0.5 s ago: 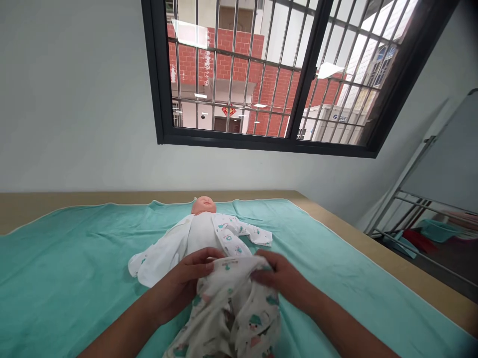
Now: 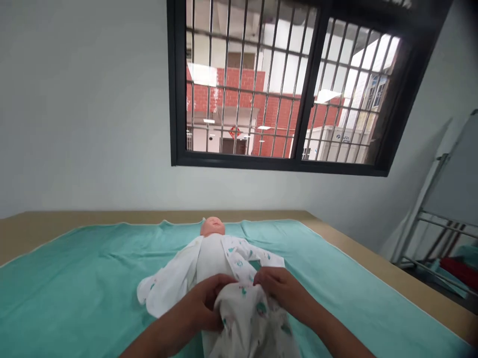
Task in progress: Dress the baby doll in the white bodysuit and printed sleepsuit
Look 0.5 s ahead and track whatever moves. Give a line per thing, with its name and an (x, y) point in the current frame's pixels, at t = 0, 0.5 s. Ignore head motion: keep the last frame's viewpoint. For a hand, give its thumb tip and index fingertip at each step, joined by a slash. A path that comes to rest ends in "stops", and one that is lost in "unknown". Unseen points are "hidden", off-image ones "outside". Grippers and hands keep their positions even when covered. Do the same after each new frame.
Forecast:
white printed baby pants: (248, 322) (234, 292)
left hand: (227, 336)/(241, 289) (237, 301)/(239, 278)
right hand: (254, 276)/(264, 298) (242, 311)/(239, 306)

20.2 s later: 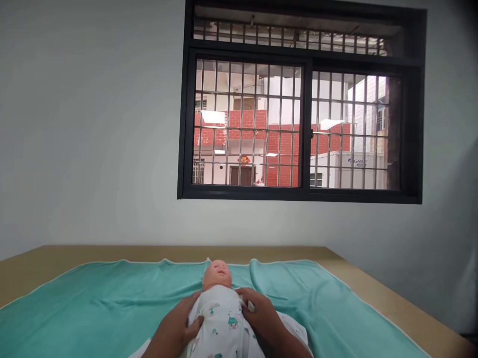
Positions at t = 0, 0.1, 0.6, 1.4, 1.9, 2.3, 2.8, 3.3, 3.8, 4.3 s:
white printed baby pants: (221, 326) (221, 329) (223, 335) (223, 349) (222, 343) (219, 338) (220, 337) (224, 344) (225, 339) (222, 339)
right hand: (245, 308)/(240, 310) (246, 304)/(241, 306) (246, 306)/(242, 303) (244, 302)/(243, 305) (247, 302)/(242, 299) (237, 312)/(235, 310) (230, 317)/(234, 312) (236, 300)/(242, 301) (245, 307)/(248, 305) (241, 303)/(245, 304)

